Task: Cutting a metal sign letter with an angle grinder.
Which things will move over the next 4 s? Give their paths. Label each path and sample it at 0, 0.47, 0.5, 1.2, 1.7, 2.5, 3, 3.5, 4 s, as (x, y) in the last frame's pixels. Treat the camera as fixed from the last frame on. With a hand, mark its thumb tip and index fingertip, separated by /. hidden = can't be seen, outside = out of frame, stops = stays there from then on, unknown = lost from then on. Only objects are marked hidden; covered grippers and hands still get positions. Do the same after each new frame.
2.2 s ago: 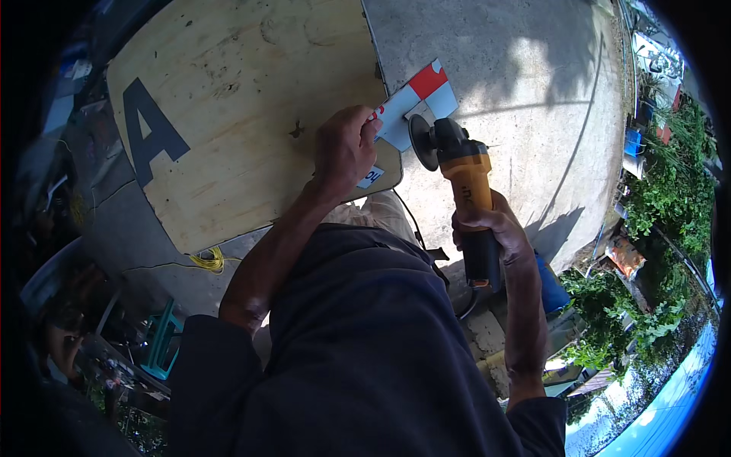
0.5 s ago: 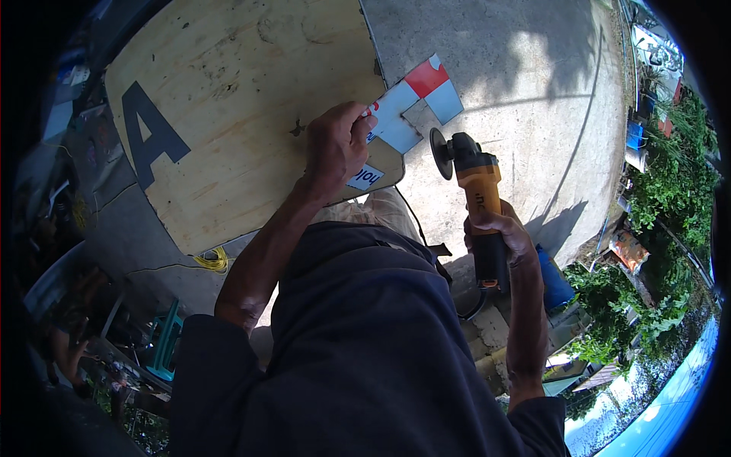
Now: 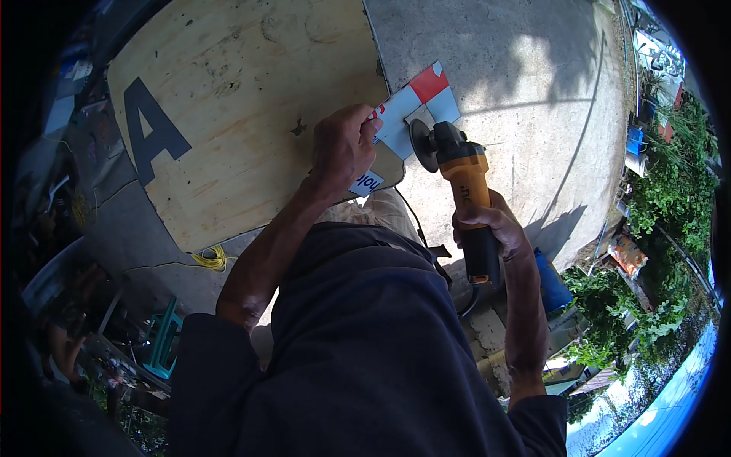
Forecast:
white and red metal letter E: (391, 120) (384, 116) (385, 116) (394, 125) (387, 123) (327, 101) (327, 99) (324, 122) (322, 123)
orange and black angle grinder: (468, 190) (470, 200) (470, 200) (472, 196) (471, 202) (496, 214) (496, 216) (495, 216) (501, 223)
left hand: (379, 120)/(373, 122) (368, 116)/(361, 119) (367, 116)/(360, 119) (380, 125)/(374, 123) (371, 121)/(366, 121) (329, 143)/(318, 145) (291, 85)/(297, 37) (295, 106)/(288, 74) (366, 102)/(395, 74)
right hand: (463, 215)/(460, 202) (465, 220)/(461, 210) (465, 220)/(462, 211) (471, 221)/(464, 209) (470, 222)/(462, 213) (492, 232)/(484, 221) (492, 231)/(485, 221) (489, 233)/(483, 224) (494, 236)/(488, 228)

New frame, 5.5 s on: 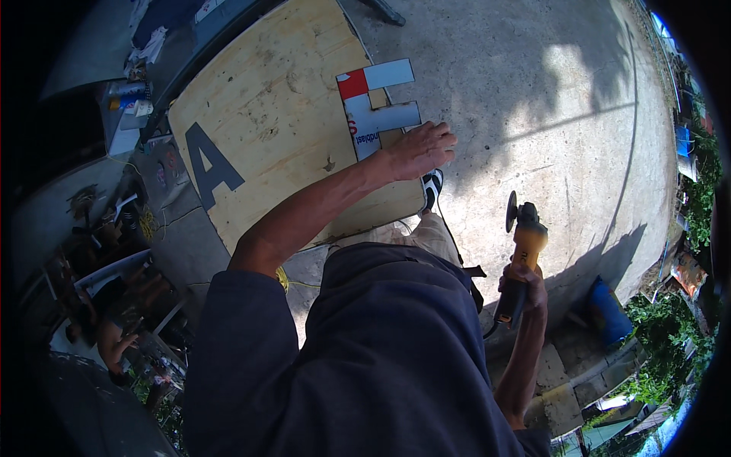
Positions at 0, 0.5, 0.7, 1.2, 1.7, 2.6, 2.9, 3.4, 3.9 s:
white and red metal letter E: (376, 119) (372, 121) (371, 121) (382, 120) (385, 121) (356, 111) (350, 102) (353, 110) (367, 119)
orange and black angle grinder: (525, 251) (534, 239) (537, 232) (533, 226) (538, 238) (547, 235) (549, 233) (550, 230) (542, 228)
left hand: (431, 158)/(441, 153) (399, 171)/(347, 141) (396, 171)/(352, 140) (412, 163)/(365, 138) (450, 192)/(421, 187) (377, 158)/(385, 154) (368, 152)/(369, 147) (327, 146)/(348, 144) (352, 143)/(357, 140)
right hand: (517, 266)/(513, 257) (526, 250)/(523, 243) (528, 244)/(525, 236) (524, 240)/(522, 234) (530, 251)/(527, 247) (538, 250)/(536, 245) (539, 249)/(538, 244) (542, 249)/(541, 244) (533, 250)/(534, 242)

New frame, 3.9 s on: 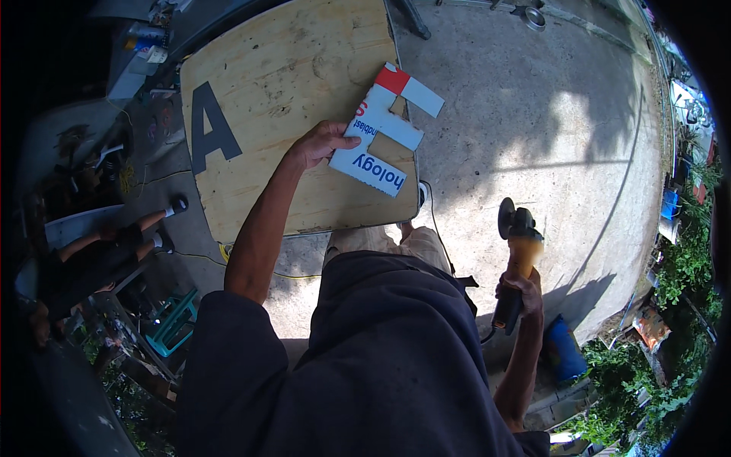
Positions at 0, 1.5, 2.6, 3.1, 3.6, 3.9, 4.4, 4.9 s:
white and red metal letter E: (380, 121) (418, 122) (410, 117) stops
orange and black angle grinder: (521, 258) (464, 202) (468, 208) (460, 205) (475, 204) (483, 204) (470, 209) (480, 207)
left hand: (361, 140)/(365, 139) (395, 145)/(391, 139) (394, 147)/(388, 148) (394, 148)/(385, 152) (395, 148)/(384, 154) (392, 148)/(383, 153) (400, 150)/(392, 151) (396, 149)/(389, 150)
right hand: (509, 277)/(510, 270) (449, 230)/(464, 208) (453, 236)/(472, 212) (445, 234)/(463, 211) (458, 228)/(475, 211) (467, 227)/(483, 212) (456, 235)/(470, 214) (463, 230)/(477, 215)

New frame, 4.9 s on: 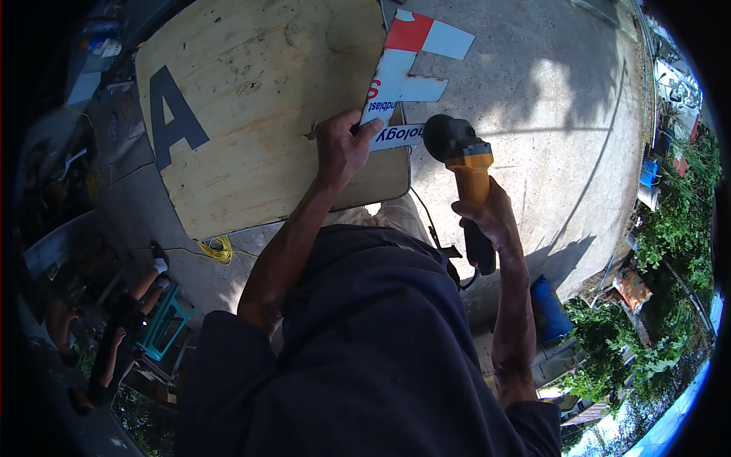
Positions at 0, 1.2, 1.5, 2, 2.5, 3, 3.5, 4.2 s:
white and red metal letter E: (397, 88) (375, 107) (378, 107) (367, 104) (366, 100) (362, 103) (361, 106) (367, 107)
orange and black angle grinder: (472, 181) (517, 208) (517, 214) (509, 220) (505, 228) (502, 232) stops
left hand: (380, 122)/(372, 123) (395, 141)/(408, 107) (383, 137)/(376, 101) (352, 135)/(318, 115) (349, 126)/(324, 111) (338, 120)/(320, 118) (319, 111)/(326, 113) (334, 142)/(337, 137)
right hand: (456, 206)/(468, 188) (496, 223)/(502, 213) (497, 228)/(503, 220) (491, 230)/(494, 224) (490, 237)/(492, 231) (487, 241)/(490, 236) (486, 245)/(488, 239) (483, 244)/(485, 239)

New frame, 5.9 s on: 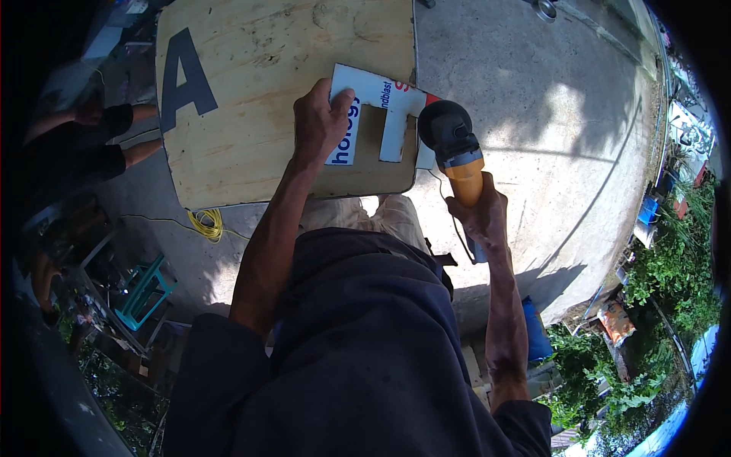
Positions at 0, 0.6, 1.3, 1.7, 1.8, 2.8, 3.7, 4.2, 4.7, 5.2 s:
orange and black angle grinder: (464, 177) (459, 173) (460, 177) (464, 180) (460, 178) (463, 185) (472, 189) (441, 180) stops
left hand: (353, 91)/(340, 95) (351, 90)/(338, 97) (349, 88)/(333, 96) (355, 88)/(340, 94) (356, 87)/(341, 92) (358, 89)/(344, 93) (361, 85)/(349, 96) (374, 88)/(362, 105) stops
right hand: (451, 198)/(471, 177) (446, 196)/(465, 175) (450, 197)/(468, 178) (453, 201)/(472, 181) (449, 201)/(469, 181) (453, 206)/(473, 190) (455, 210)/(476, 193) (428, 208)/(450, 184) (431, 205)/(451, 182) (429, 201)/(451, 179)

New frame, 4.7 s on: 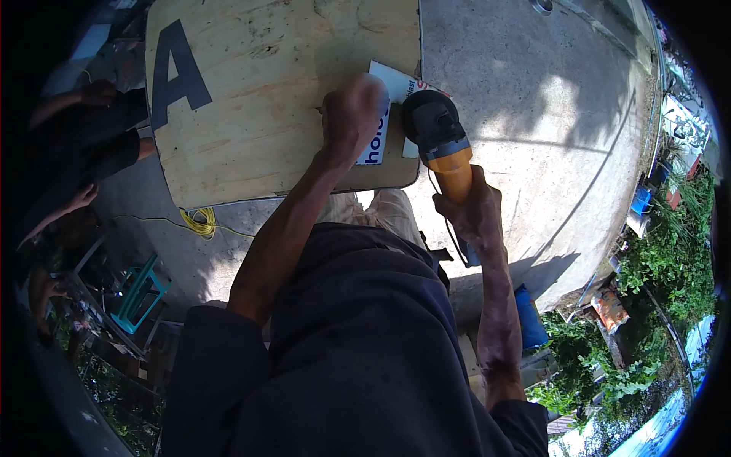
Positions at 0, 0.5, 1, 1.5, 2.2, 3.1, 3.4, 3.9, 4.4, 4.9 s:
white and red metal letter E: (397, 94) (394, 92) (395, 92) (399, 94) (400, 95) (398, 90) (408, 102) (410, 102) (386, 88) (385, 91)
orange and black angle grinder: (451, 171) (449, 168) (450, 168) (454, 169) (454, 169) (452, 169) (462, 174) (461, 174) (504, 199) (506, 219)
left hand: (380, 82)/(368, 98) (376, 82)/(365, 99) (379, 81)/(367, 97) (378, 81)/(367, 97) (375, 77)/(362, 95) (379, 75)/(367, 95) (380, 76)/(367, 94) (377, 77)/(364, 95) (331, 101)/(300, 93) (353, 96)/(341, 68)
right hand: (438, 198)/(458, 174) (436, 194)/(458, 171) (437, 193)/(459, 169) (440, 195)/(462, 171) (442, 193)/(464, 169) (443, 194)/(464, 171) (451, 198)/(471, 175) (448, 198)/(470, 177) (479, 212)/(492, 202) (482, 228)/(492, 220)

